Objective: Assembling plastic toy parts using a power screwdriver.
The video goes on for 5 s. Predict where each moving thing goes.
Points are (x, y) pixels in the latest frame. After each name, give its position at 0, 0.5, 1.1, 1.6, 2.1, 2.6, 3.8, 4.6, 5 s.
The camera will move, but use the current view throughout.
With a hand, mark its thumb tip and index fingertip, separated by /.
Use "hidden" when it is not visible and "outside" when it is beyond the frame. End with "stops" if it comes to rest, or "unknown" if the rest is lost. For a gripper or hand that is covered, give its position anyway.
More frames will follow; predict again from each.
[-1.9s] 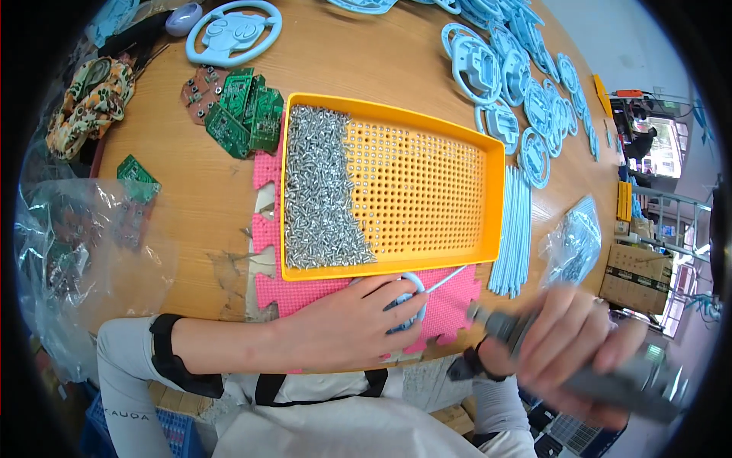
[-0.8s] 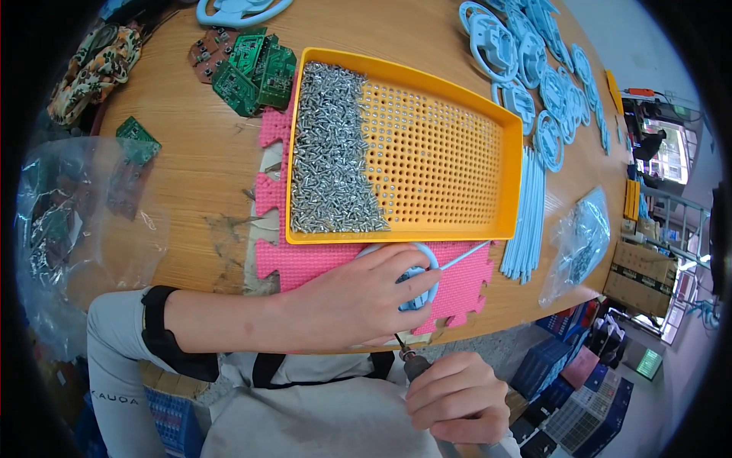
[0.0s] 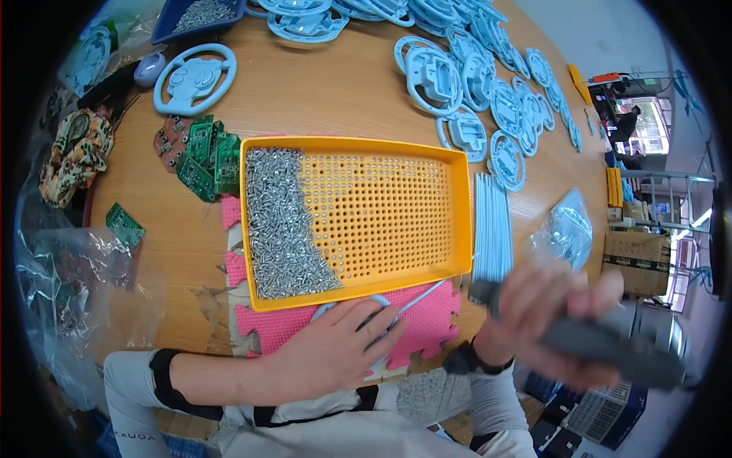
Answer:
grey power screwdriver: (583, 341) (568, 174) (565, 181) (598, 222) (553, 378) (521, 382) (555, 394) (546, 330) (546, 330)
blue toy steering wheel with attached rod: (352, 330) (357, 334) (359, 331) (346, 338) (348, 331) (351, 331) (219, 433) hidden hidden
blue toy steering wheel shell: hidden outside outside outside outside outside outside outside (315, 33)
left hand: (372, 370)/(395, 326) (379, 370)/(400, 313) (379, 366)/(399, 308) (366, 376)/(396, 315) (372, 374)/(391, 333) (374, 374)/(393, 334) outside/(271, 426) (277, 28)/(297, 13) (280, 87)/(317, 37)
right hand: (607, 387)/(586, 309) (590, 192)/(509, 120) (583, 196)/(505, 124) (513, 223)/(519, 156) (536, 442)/(503, 363) (517, 444)/(487, 358) (532, 423)/(485, 345) (496, 254)/(506, 246) (482, 241)/(493, 237)

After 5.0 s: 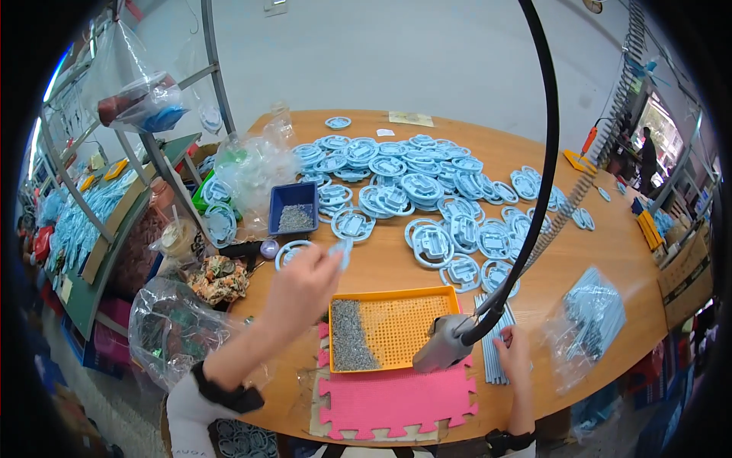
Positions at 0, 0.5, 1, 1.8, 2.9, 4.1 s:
blue toy steering wheel shell: (340, 253) (354, 414) (368, 422) (368, 404) stops
thin light blue plastic rod: hidden (515, 345) (447, 396) (397, 392) (374, 380) (385, 385)
brown and green circuit board: hidden hidden hidden hidden (289, 344) (365, 404)
left hand: (332, 274)/(340, 255) (396, 416)/(395, 410) (382, 450)/(392, 420) (294, 332)/(299, 318) (286, 344)/(283, 339) (372, 424)/(366, 405)
right hand: (495, 341)/(503, 336) (508, 335)/(509, 326) (467, 403)/(461, 396) (418, 399)/(410, 389) (398, 391)/(388, 379) (414, 395)/(404, 382)

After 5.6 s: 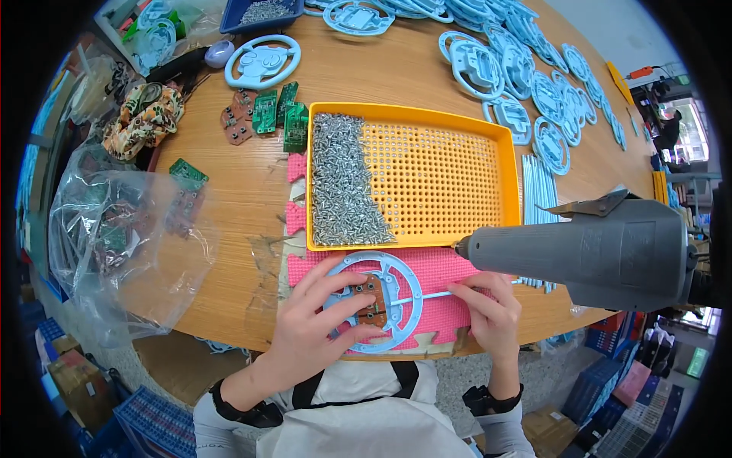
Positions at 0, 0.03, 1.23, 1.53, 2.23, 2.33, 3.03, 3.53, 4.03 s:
thin light blue plastic rod: (435, 295) (435, 294) (450, 291) (449, 292) stops
brown and green circuit board: (367, 302) (368, 302) (379, 304) (379, 304) (381, 303) (381, 303) (380, 303) (385, 307) (384, 308)
left hand: (373, 333)/(370, 300) (373, 333)/(371, 300) (384, 335)/(381, 301) (385, 335)/(382, 300) (387, 335)/(380, 302) (388, 334)/(379, 302) (386, 334)/(380, 298) (391, 333)/(390, 298) (387, 333)/(387, 302)
right hand: (468, 301)/(451, 286) (470, 300)/(452, 284) (477, 287)/(469, 278) (470, 291)/(463, 284) (467, 291)/(466, 282) (466, 289)/(465, 281) (461, 295)/(443, 281) (458, 291)/(440, 280) (462, 298)/(467, 275)

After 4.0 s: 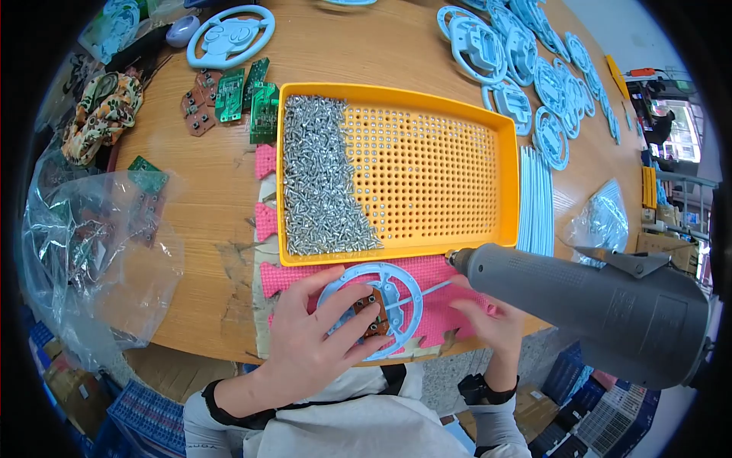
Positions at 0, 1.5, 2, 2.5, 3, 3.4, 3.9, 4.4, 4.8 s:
grey power screwdriver: (592, 303) (617, 187) (640, 285) (500, 397) (484, 397) (485, 394) (627, 218) (615, 193) (617, 334)
thin light blue plastic rod: (432, 290) (457, 279) (452, 280) (449, 280) (448, 282) (451, 280) (456, 282) (454, 282) (447, 279)
right hand: (451, 299)/(457, 275) (640, 190)/(583, 115) (676, 341)/(667, 205) outside/(494, 408) (445, 448)/(463, 408) (470, 439)/(465, 415) (653, 247)/(618, 149) (637, 207)/(590, 126) (649, 395)/(650, 304)

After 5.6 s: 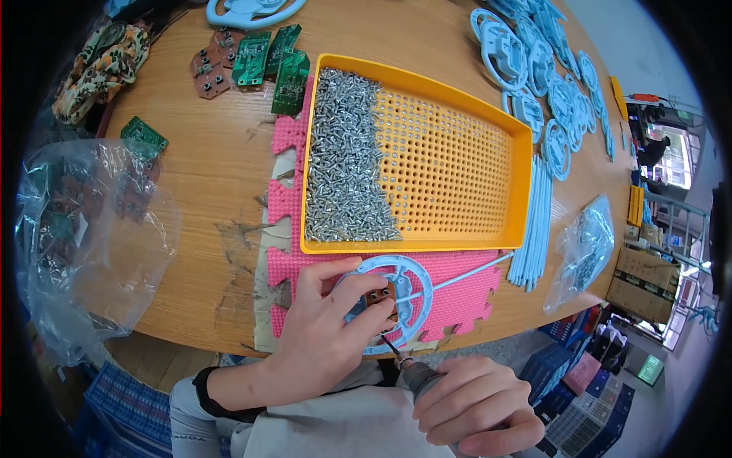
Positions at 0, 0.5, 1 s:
grey power screwdriver: (469, 418) (456, 416) (596, 375)
right hand: outside/(475, 455) outside/(449, 454) (595, 439)/(609, 373)

